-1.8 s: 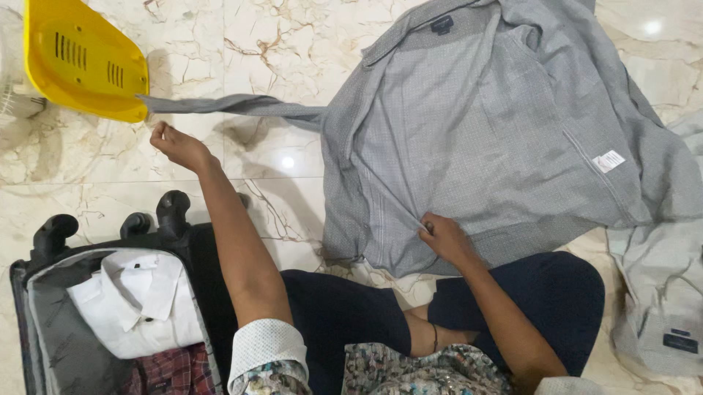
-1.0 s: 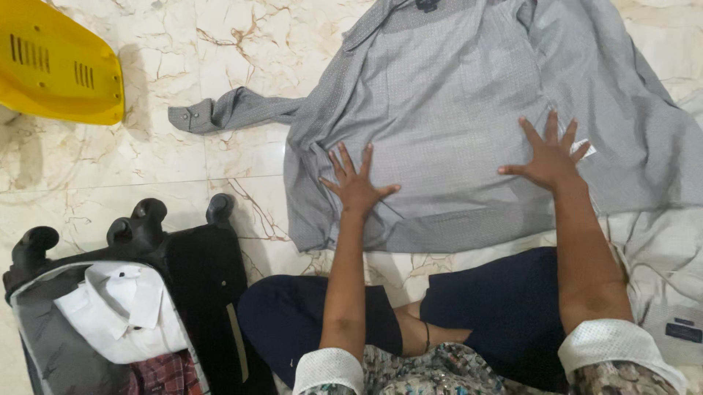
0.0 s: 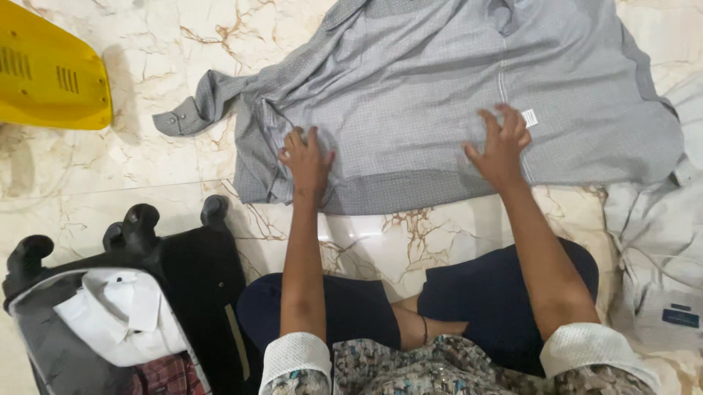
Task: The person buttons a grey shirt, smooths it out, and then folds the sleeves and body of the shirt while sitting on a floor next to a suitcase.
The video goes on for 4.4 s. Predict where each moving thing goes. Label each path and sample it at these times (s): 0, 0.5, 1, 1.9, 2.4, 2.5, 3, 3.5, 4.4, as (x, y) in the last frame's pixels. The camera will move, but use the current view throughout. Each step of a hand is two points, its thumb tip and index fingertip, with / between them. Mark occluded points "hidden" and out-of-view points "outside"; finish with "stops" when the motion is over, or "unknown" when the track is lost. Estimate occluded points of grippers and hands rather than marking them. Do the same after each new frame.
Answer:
grey patterned long-sleeve shirt: (434, 90) (448, 110) (446, 122) (437, 126) (434, 120) (433, 124) (430, 126) (432, 123) (431, 118)
left hand: (337, 153)/(314, 127) (372, 210)/(372, 204) (363, 236)/(362, 229) (244, 209)/(239, 200) (254, 214)/(248, 200) (252, 204)/(241, 198) (199, 188)/(183, 176) (278, 212)/(267, 210) (190, 193)/(195, 194)
right hand: (458, 149)/(474, 116) (448, 213)/(446, 207) (450, 242)/(446, 235) (608, 142)/(634, 132) (621, 140)/(657, 135) (647, 139)/(669, 131) (656, 148)/(659, 120) (659, 153)/(666, 144) (680, 164)/(667, 154)

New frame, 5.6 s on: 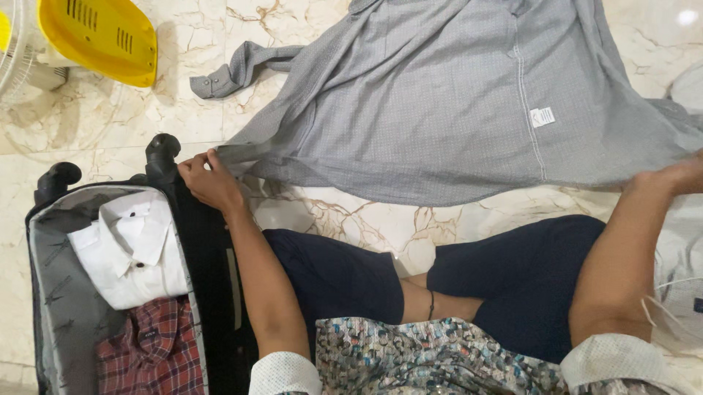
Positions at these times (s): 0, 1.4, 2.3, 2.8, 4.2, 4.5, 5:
grey patterned long-sleeve shirt: (453, 88) (437, 101) (431, 115) (425, 105) (432, 99) (436, 111) (443, 116)
left hand: (208, 151)/(208, 158) (399, 220)/(398, 216) (365, 200)/(357, 170) (359, 188)/(339, 138) (293, 185)/(287, 179) (296, 204)/(291, 201) (388, 191)/(372, 189)
right hand: outside (419, 236)/(418, 234) (482, 178)/(487, 136) (476, 178)/(485, 118) (567, 173)/(556, 172) (578, 196)/(576, 195) (459, 175)/(461, 164)

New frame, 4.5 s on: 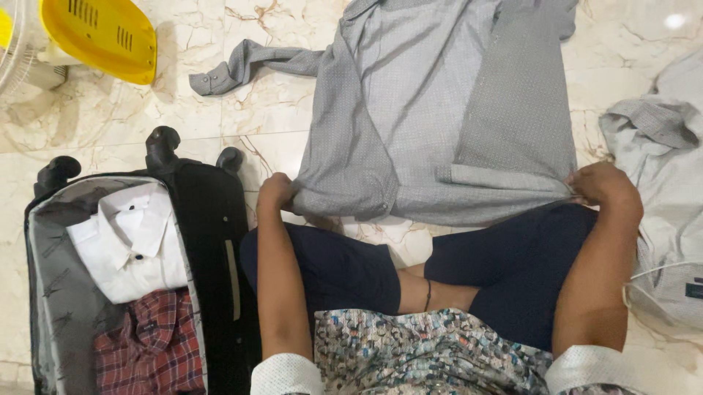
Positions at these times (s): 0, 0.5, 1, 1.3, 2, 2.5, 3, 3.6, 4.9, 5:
grey patterned long-sleeve shirt: (434, 99) (442, 103) (438, 98) (424, 92) (434, 57) (451, 79) (462, 82) (471, 81) (481, 85) (481, 86)
left hand: (294, 193)/(289, 190) (386, 179)/(370, 178) (370, 186)/(358, 181) (361, 195)/(349, 186) (335, 137)/(342, 128) (350, 144)/(347, 144) (393, 160)/(394, 145) (405, 151)/(405, 119) (383, 135)/(378, 135) (367, 144)/(365, 143)
right hand: (573, 185)/(571, 183) (457, 163)/(459, 152) (387, 136)/(376, 159) (352, 69)/(352, 56) (415, 116)/(416, 114) (403, 196)/(401, 191) (445, 154)/(444, 154) (447, 147)/(448, 140) (509, 117)/(511, 108) (500, 127)/(504, 113)

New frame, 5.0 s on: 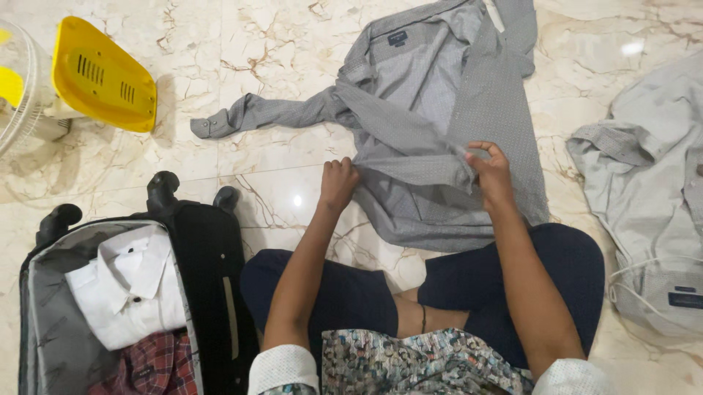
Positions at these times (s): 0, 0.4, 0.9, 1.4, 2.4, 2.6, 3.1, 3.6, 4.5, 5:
grey patterned long-sleeve shirt: (445, 123) (418, 137) (413, 131) (398, 133) (402, 130) (402, 134) (402, 134) (400, 136) (395, 141) (394, 140)
left hand: (348, 179)/(347, 179) (303, 242)/(293, 243) (368, 218)/(362, 169) (354, 202)/(344, 149) (370, 209)/(358, 198) (385, 225)/(370, 217) (351, 204)/(349, 204) (380, 229)/(389, 216) (390, 214)/(390, 212) (390, 211)/(390, 208)
right hand: (464, 157)/(467, 145) (424, 220)/(419, 221) (455, 209)/(461, 148) (442, 192)/(442, 133) (433, 215)/(431, 192) (417, 226)/(420, 209) (447, 176)/(448, 173) (427, 219)/(419, 213) (410, 204)/(417, 202) (411, 208)/(421, 207)

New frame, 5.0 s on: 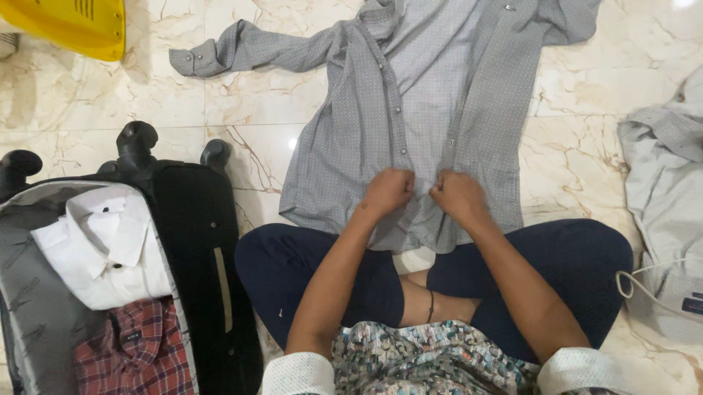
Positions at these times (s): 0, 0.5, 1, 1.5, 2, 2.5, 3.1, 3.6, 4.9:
left hand: (407, 190)/(407, 187) (408, 191)/(411, 186) (409, 206)/(415, 199) (389, 206)/(392, 203) (403, 206)/(406, 201) stops
right hand: (432, 190)/(443, 189) (460, 174)/(458, 175) (423, 185)/(436, 191) (436, 191)/(437, 185) (431, 209)/(434, 202) (421, 209)/(424, 205) (419, 207)/(420, 205) (425, 204)/(420, 204) (414, 212)/(416, 206)

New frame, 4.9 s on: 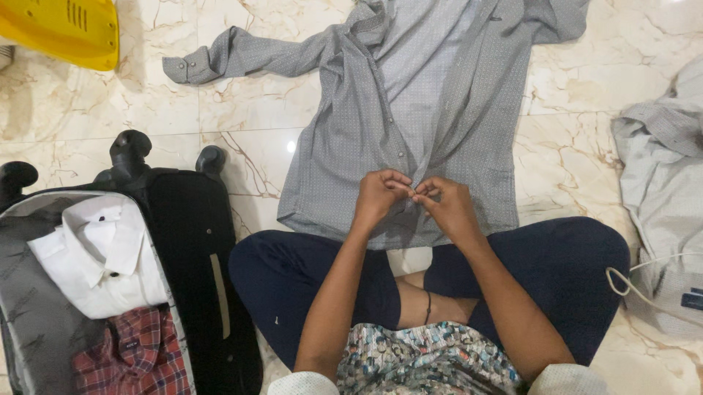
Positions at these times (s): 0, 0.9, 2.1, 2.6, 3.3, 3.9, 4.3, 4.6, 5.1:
grey patterned long-sleeve shirt: (413, 99) (412, 102) (414, 103) (413, 104) (413, 106) (412, 106) (414, 113) stops
left hand: (409, 190)/(408, 182) (407, 192)/(390, 181) (403, 192)/(392, 186) (406, 192)/(392, 185) (405, 194)/(391, 190) (402, 209)/(404, 200) (401, 246)/(406, 235) (408, 199)/(406, 191) (398, 196)/(396, 195)
right hand: (415, 198)/(417, 192) (420, 197)/(416, 192) (413, 202)/(414, 192) (414, 198)/(415, 189) (415, 200)/(417, 193) (421, 218)/(422, 215) (425, 199)/(417, 185) (416, 202)/(424, 198) (428, 198)/(434, 183)

